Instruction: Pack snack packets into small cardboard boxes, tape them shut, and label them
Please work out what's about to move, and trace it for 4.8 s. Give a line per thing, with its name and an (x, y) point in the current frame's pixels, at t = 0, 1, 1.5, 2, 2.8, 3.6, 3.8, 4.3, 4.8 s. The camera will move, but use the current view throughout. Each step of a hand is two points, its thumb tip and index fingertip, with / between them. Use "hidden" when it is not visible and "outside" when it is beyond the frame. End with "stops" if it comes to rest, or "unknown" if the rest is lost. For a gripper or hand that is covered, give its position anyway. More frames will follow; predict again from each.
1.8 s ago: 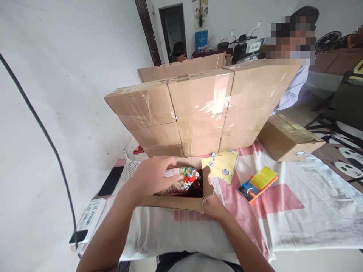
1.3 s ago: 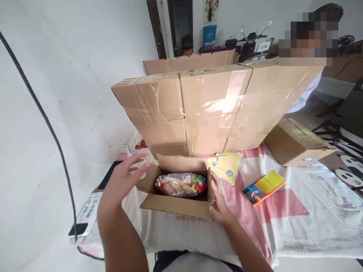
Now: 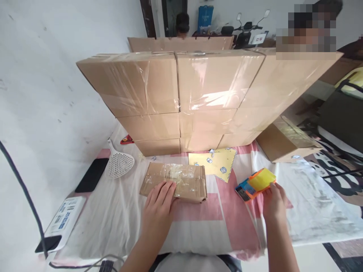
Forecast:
orange and blue tape dispenser with yellow roll: (256, 184) (247, 195) (242, 201) (238, 209) (243, 211) (254, 195) (256, 192) stops
strip of clear tape: hidden hidden (226, 225) (219, 227) (223, 236) (202, 221) (199, 216) (190, 222) (165, 219)
left hand: (174, 196)/(178, 184) (232, 224)/(231, 231) (228, 235)/(227, 236) (225, 232)/(221, 234) (221, 238)/(221, 242) (203, 219)/(203, 221) (197, 218)/(198, 218) (183, 226)/(188, 228) (134, 201)/(134, 195)

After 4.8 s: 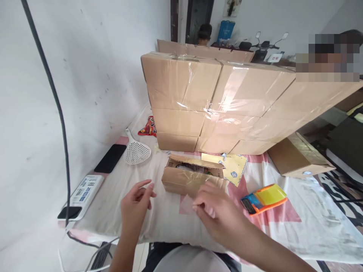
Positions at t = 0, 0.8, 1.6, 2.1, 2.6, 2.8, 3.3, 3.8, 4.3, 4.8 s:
small cardboard box: (192, 177) (194, 179) (193, 179) (194, 181) (190, 178) (189, 178) (189, 175) (185, 173) (186, 174) (187, 171)
strip of clear tape: (188, 205) (179, 163) (176, 165) (180, 162) (178, 170) (178, 170) (178, 170) hidden hidden hidden
small blue and white sticker: hidden hidden hidden hidden hidden (231, 158) (223, 160) (223, 182) (223, 182) (217, 178)
left hand: (158, 185)/(155, 181) (167, 174)/(165, 159) (171, 176)/(177, 169) (172, 181)/(177, 173) (176, 188)/(176, 182) (175, 188)/(176, 182) (177, 186)/(178, 180) (169, 182)/(169, 176) (174, 184)/(173, 179) (177, 184)/(175, 177)
right hand: (197, 200)/(199, 213) (181, 161)/(183, 167) (178, 161)/(182, 166) (175, 165)/(185, 160) (220, 148)/(216, 151) (234, 160)/(228, 158) (225, 162)/(221, 163) (227, 184)/(219, 170) (225, 187)/(217, 171) (219, 180)/(221, 169)

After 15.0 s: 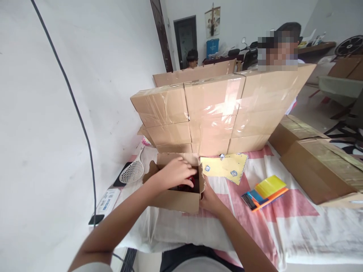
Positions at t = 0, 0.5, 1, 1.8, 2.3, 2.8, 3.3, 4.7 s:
orange and blue tape dispenser with yellow roll: (265, 193) (265, 193) (265, 193) (264, 193) (238, 186) (233, 183) (235, 184) (251, 181)
small cardboard box: hidden (177, 183) (178, 183) (173, 173) stops
red snack packet: (187, 183) (177, 179) hidden hidden hidden hidden hidden hidden
left hand: (194, 182)/(192, 178) (160, 209)/(158, 185) (162, 181)/(162, 176) (184, 180)/(177, 166) (190, 188)/(188, 183) (228, 190)/(230, 195) (233, 201)/(234, 208) (229, 210)/(229, 224)

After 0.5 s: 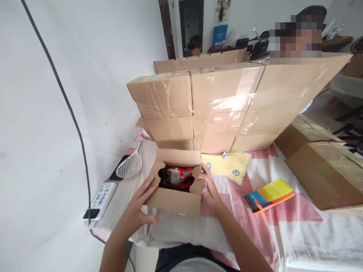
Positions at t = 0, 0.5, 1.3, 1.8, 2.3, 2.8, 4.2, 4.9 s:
orange and blue tape dispenser with yellow roll: (269, 196) (269, 196) (267, 197) (241, 189) (236, 186) (237, 186) (253, 186) (249, 194)
small cardboard box: (176, 182) (177, 183) (173, 171) stops
left hand: (157, 209)/(156, 183) (161, 180)/(161, 174) (184, 179)/(177, 164) (190, 189)/(189, 183) (230, 192)/(232, 197) (235, 205)/(236, 211) (230, 213)/(228, 226) (230, 216)/(232, 224)
right hand: (201, 189)/(196, 181) (207, 184)/(198, 174) (277, 191)/(268, 191) (246, 178)/(237, 176) (248, 180)/(237, 191) (251, 180)/(247, 194) (261, 174)/(251, 175) (259, 177)/(250, 177)

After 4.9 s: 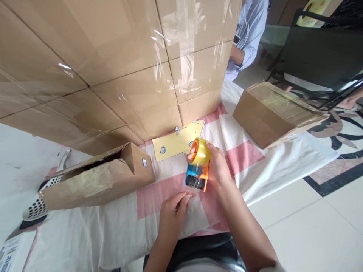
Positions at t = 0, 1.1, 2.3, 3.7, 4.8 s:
orange and blue tape dispenser with yellow roll: (198, 164) (206, 174) (206, 147) stops
strip of clear tape: (192, 193) (193, 194) (150, 200) (115, 210) (81, 203)
left hand: (188, 194)/(193, 199) (182, 196)/(186, 201) (147, 201)/(156, 208) (112, 214)/(121, 197) (57, 214)/(67, 201)
right hand: (205, 140)/(198, 144) (211, 149)/(205, 154) (146, 196)/(146, 205) (123, 198)/(130, 207) (90, 200)/(104, 208)

